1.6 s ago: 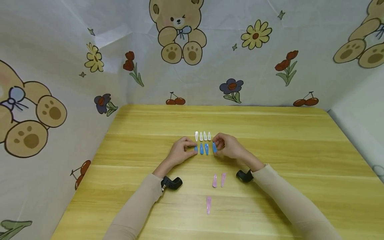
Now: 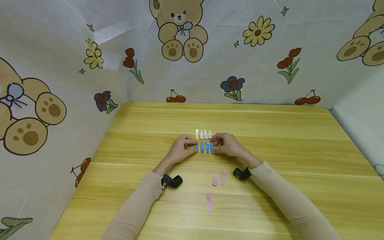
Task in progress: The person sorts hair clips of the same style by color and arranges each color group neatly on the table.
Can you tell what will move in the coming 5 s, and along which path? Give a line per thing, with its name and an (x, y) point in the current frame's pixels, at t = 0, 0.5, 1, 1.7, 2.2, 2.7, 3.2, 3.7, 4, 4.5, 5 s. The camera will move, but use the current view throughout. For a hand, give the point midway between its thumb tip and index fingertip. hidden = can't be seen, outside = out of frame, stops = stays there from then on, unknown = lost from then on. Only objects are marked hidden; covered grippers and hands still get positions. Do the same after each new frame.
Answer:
pink hair clip: (209, 203) (209, 203) (209, 203) (209, 203) (209, 203) (209, 203) (209, 203) (209, 202) (209, 202) (206, 194) (194, 159)
pink hair clip: (215, 179) (215, 179) (215, 179) (215, 179) (215, 179) (215, 179) (215, 179) (216, 178) (216, 178) (216, 171) (205, 161)
left hand: (200, 147) (200, 147) (200, 147) (200, 147) (200, 147) (207, 167) (216, 203) (214, 207) (214, 207) (211, 196) (199, 161)
right hand: (214, 148) (213, 147) (213, 147) (213, 147) (220, 145) (225, 166) (219, 178) (217, 181) (217, 181) (218, 173) (206, 162)

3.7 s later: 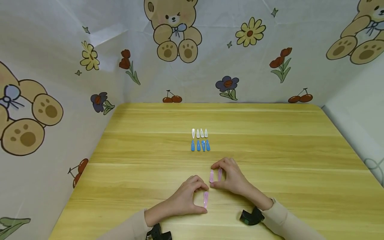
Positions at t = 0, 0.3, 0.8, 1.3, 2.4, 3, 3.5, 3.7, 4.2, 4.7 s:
pink hair clip: (206, 199) (206, 199) (203, 192) (191, 158) stops
pink hair clip: (212, 176) (212, 176) (212, 168) (201, 159) (197, 160) stops
left hand: (211, 203) (211, 203) (207, 193) (195, 159) stops
right hand: (213, 178) (213, 178) (214, 170) (202, 160) (198, 161) (199, 162) (211, 157) (219, 162) (221, 173) (221, 178)

